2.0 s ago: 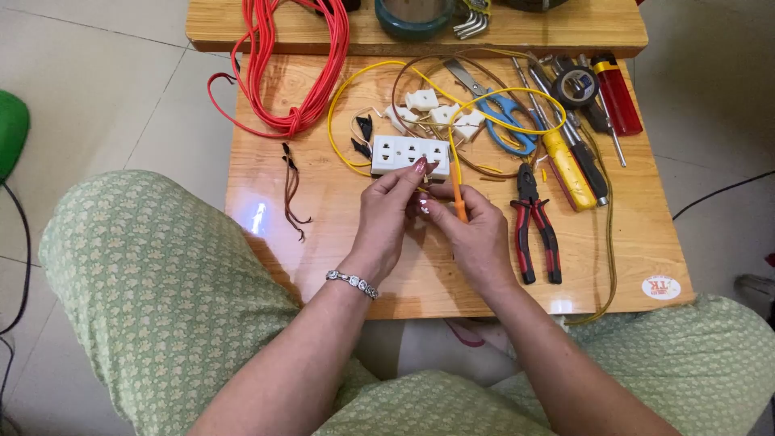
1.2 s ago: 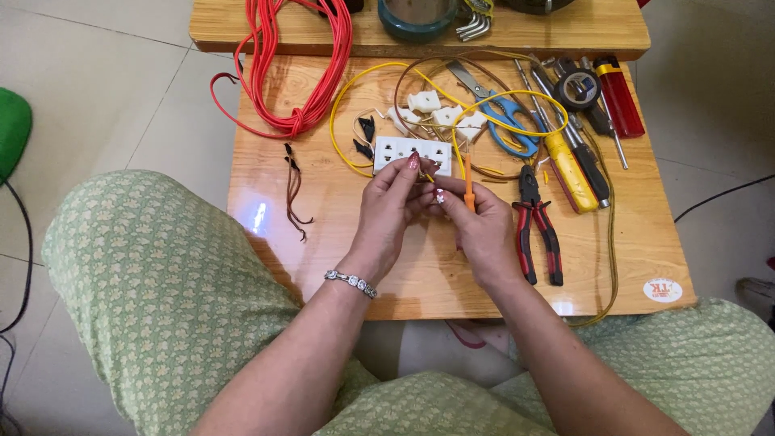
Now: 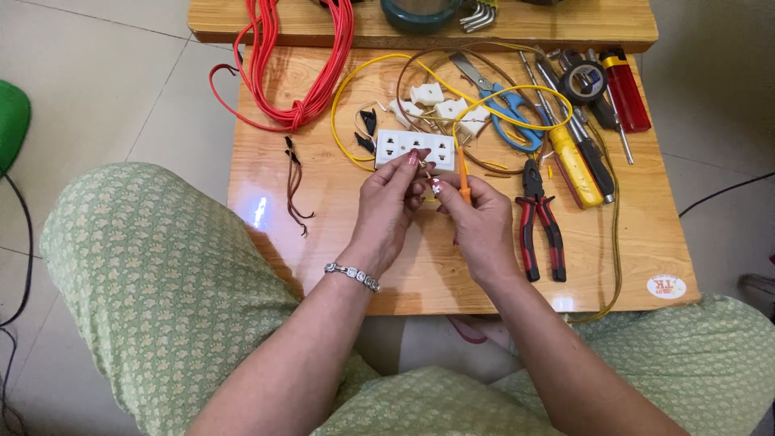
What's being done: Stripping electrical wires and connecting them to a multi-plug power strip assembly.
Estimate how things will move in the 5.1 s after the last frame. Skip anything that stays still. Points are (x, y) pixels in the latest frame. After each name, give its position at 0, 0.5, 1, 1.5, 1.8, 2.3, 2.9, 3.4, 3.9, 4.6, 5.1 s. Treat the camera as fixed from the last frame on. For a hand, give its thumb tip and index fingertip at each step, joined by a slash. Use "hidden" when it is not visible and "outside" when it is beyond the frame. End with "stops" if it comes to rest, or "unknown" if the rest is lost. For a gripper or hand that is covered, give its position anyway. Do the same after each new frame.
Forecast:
brass plug pin: (424, 166) (426, 168) (430, 169) (429, 171) (429, 162) (418, 157) stops
left hand: (413, 153)/(422, 151) (420, 158)/(427, 154) (422, 158)/(427, 154) (423, 163)/(429, 161) (428, 166)/(435, 167) (426, 164)/(428, 163) (428, 168)/(430, 165) (425, 161)/(431, 159) (426, 167)/(430, 165) (428, 165)/(429, 166) (429, 169)/(434, 169)

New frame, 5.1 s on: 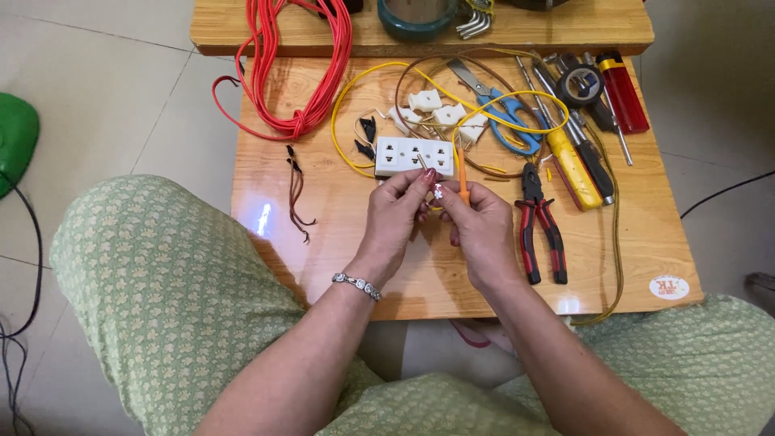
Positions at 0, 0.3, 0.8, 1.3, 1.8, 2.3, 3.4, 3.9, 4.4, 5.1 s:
orange tester screwdriver: (464, 195) (466, 195) (473, 191) (473, 192) (470, 192) (475, 192) (472, 192) (473, 191) (468, 192) (484, 192)
left hand: (430, 174)/(435, 175) (432, 174)/(435, 176) (433, 168)/(432, 169) (429, 169)/(433, 169) (427, 169)/(429, 164) (427, 169)/(429, 166) (422, 164)/(428, 153) (415, 162)/(428, 157) (422, 166)/(429, 164) (418, 166)/(423, 162)
right hand: (440, 191)/(440, 191) (441, 188)/(440, 190) (442, 185)/(447, 181) (440, 183)/(447, 183) (442, 187)/(445, 186) (448, 187)/(452, 183) (444, 185)/(451, 182) (446, 182)/(450, 179) (441, 185)/(448, 183) (474, 202)/(474, 174)

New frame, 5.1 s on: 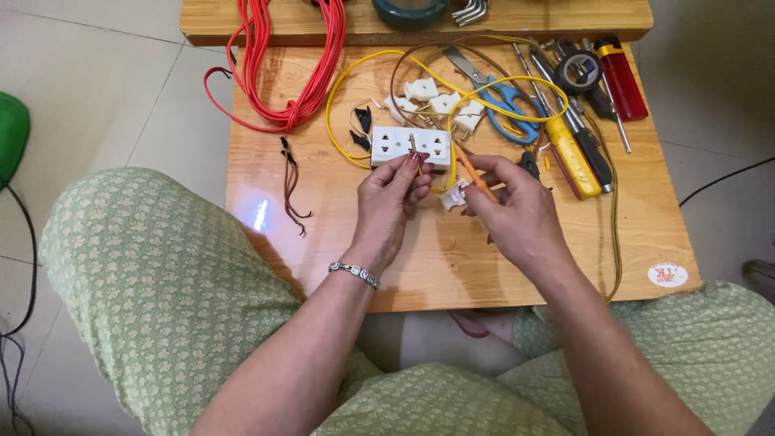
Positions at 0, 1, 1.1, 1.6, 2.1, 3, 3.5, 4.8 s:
brass plug pin: (413, 144) (430, 155) (431, 155) (435, 159) (439, 161) (441, 164) (442, 167) (445, 175)
left hand: (412, 158)/(418, 154) (425, 167)/(428, 163) (426, 167)/(429, 163) (429, 171)/(434, 168) (431, 173)/(434, 168) (431, 177)/(436, 172) (432, 178)/(435, 174) (437, 183)/(441, 181)
right hand: (469, 193)/(469, 166) (478, 206)/(475, 185) (483, 206)/(476, 186) (490, 201)/(483, 185) (495, 197)/(485, 192) (492, 206)/(482, 195) (495, 203)/(482, 205) (499, 216)/(487, 198)

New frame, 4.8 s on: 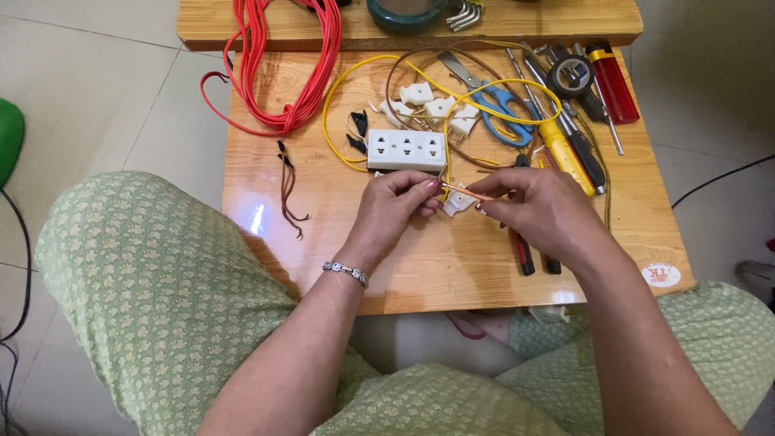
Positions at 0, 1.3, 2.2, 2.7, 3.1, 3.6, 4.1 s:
orange tester screwdriver: (480, 197) (463, 203) (458, 203) hidden hidden hidden hidden
right hand: (495, 217)/(482, 199) (476, 210)/(466, 210) (473, 212)/(463, 213) (474, 209)/(464, 209) (470, 208)/(461, 209) (472, 211)/(460, 220) (461, 216)/(458, 214)

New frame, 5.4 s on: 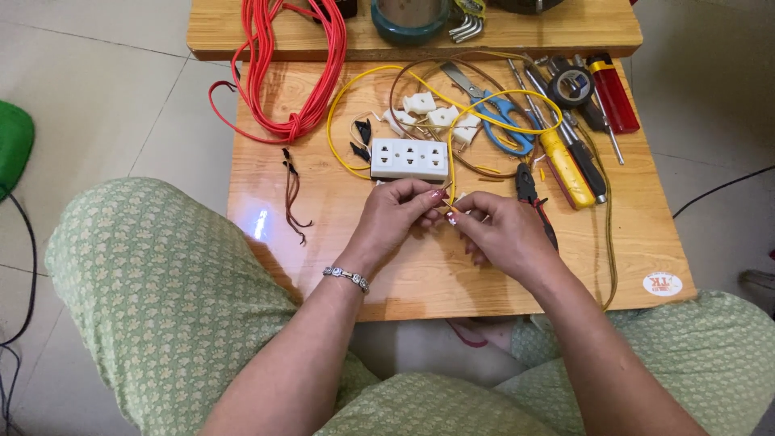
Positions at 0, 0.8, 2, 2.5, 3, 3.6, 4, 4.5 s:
orange tester screwdriver: hidden hidden (506, 261) hidden hidden (493, 250) (488, 252) hidden

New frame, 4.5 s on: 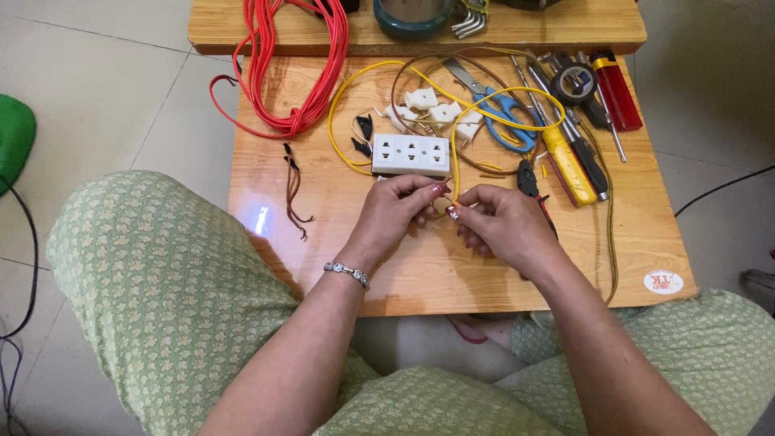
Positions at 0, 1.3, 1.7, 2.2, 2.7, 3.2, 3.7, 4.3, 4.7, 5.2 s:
brass plug pin: (446, 182) (447, 186) (451, 186) (440, 170) (430, 166) (413, 153) (424, 145) (427, 149) (442, 169) (437, 158)
left hand: (437, 190)/(439, 187) (441, 194)/(442, 194) (442, 195)/(444, 194) (436, 181)/(436, 173) (428, 175)/(433, 168) (416, 156)/(423, 151) (430, 159)/(428, 166) (432, 166)/(431, 164) (439, 167)/(432, 153) (442, 174)/(440, 161)
right hand: (459, 214)/(457, 209) (457, 214)/(451, 217) (458, 211)/(451, 222) (456, 205)/(460, 198) (453, 195)/(455, 164) (438, 194)/(434, 188) (437, 194)/(436, 186) (442, 193)/(440, 174) (455, 184)/(450, 176) (446, 191)/(440, 178)

